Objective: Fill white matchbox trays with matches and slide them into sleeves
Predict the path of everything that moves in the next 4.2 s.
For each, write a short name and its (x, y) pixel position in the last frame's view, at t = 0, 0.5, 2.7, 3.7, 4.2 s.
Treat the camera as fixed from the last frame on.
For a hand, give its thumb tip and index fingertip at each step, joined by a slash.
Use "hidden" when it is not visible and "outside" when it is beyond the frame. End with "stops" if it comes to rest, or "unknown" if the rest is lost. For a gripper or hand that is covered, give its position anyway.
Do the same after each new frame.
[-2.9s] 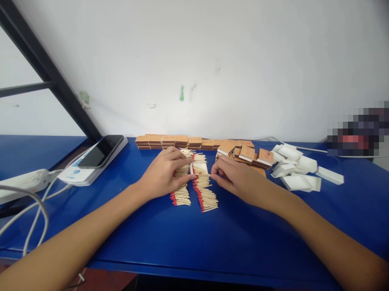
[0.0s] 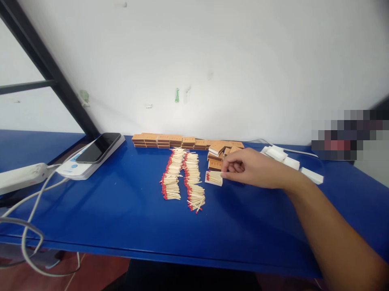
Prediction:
red-tipped match: hidden hidden (198, 205) (190, 210) (211, 196)
right hand: (223, 177)/(227, 179) (223, 179)/(226, 179) (204, 206)/(203, 205) (195, 202)/(194, 208) (221, 193)/(221, 196)

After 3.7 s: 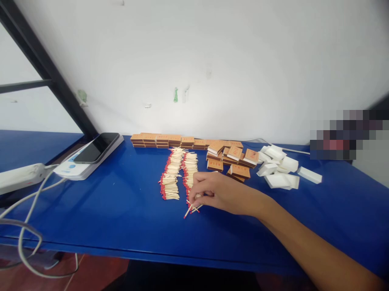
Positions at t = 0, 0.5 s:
red-tipped match: (189, 210) (210, 196)
right hand: (194, 202)/(193, 208) (220, 193)/(220, 196)

